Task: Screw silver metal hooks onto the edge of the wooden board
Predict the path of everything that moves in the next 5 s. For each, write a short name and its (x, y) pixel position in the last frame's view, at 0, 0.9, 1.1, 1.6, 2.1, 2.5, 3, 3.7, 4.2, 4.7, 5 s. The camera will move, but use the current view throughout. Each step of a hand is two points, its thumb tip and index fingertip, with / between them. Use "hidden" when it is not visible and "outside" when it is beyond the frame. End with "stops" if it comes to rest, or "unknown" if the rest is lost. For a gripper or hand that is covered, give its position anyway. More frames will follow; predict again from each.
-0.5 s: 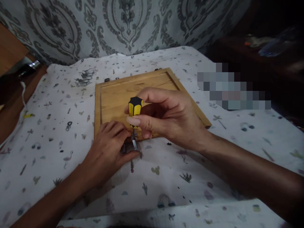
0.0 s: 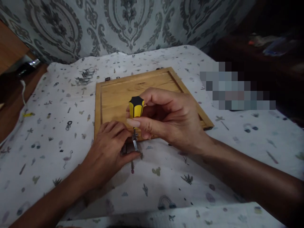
yellow and black screwdriver: (136, 113) (148, 110) (146, 116) (144, 114) (153, 109) (148, 112) (149, 113) (155, 112) (151, 115) (141, 122) (140, 126)
right hand: (123, 126)/(134, 117) (135, 118)/(148, 117) (131, 126)/(146, 121) (131, 131)/(140, 125) (142, 112)/(146, 115) (134, 123)/(144, 121) (137, 123)/(144, 123) (139, 116)/(145, 118) (136, 125)/(145, 123) (136, 131)/(125, 119) (134, 136)/(127, 124)

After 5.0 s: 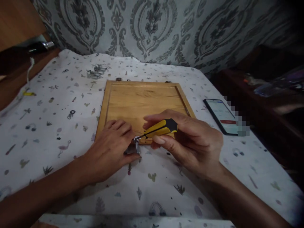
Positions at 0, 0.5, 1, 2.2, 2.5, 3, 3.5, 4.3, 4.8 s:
yellow and black screwdriver: (158, 129) (161, 128) (177, 124) (171, 125) (168, 126) (167, 123) (170, 127) (190, 118) (177, 121)
right hand: (150, 137)/(145, 125) (150, 135)/(150, 125) (166, 125)/(166, 123) (160, 125)/(161, 126) (153, 130)/(158, 130) (155, 133)/(159, 130) (152, 141)/(164, 135) (174, 124)/(179, 127) (162, 128)/(175, 134)

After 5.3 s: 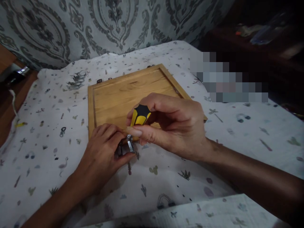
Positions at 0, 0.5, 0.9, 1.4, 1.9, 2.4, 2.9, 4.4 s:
yellow and black screwdriver: (139, 118) (134, 122) (140, 122) (141, 115) (133, 117) (134, 120) (148, 110) (144, 116)
right hand: (121, 133)/(136, 129) (123, 136)/(131, 133) (123, 132)/(143, 130) (122, 133)/(144, 126) (124, 131)/(131, 130) (121, 138)/(127, 128) (125, 126)/(150, 125) (126, 131)/(132, 121)

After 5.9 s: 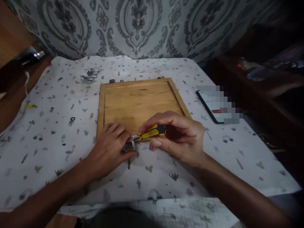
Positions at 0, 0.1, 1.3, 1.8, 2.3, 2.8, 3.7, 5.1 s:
yellow and black screwdriver: (151, 133) (149, 133) hidden (147, 131) (145, 129) (144, 132) (152, 136) (138, 142)

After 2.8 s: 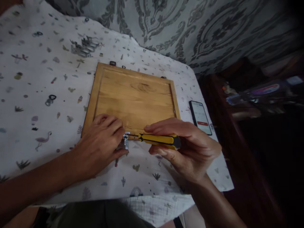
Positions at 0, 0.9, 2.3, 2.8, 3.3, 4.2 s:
yellow and black screwdriver: (156, 139) (163, 144) (148, 150) (149, 152) (150, 148) (153, 142)
right hand: (148, 151)/(152, 134) (155, 151)/(161, 135) (148, 166)/(146, 138) (144, 164)/(143, 141) unknown

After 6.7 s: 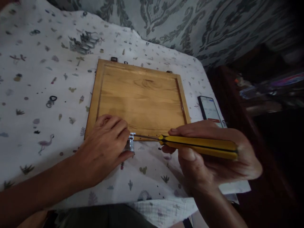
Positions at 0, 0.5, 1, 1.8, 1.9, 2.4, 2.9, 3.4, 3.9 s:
yellow and black screwdriver: (188, 144) (175, 142) (169, 139) (165, 143) (165, 143) (164, 146) (180, 147) (170, 142) (166, 144)
right hand: (173, 145)/(182, 133) (160, 142)/(171, 131) (153, 146)/(162, 129) (156, 151)/(169, 135) (155, 151)/(168, 136) (148, 152)/(156, 138) (178, 159)/(177, 134) (171, 147)/(169, 127) (159, 155)/(167, 137)

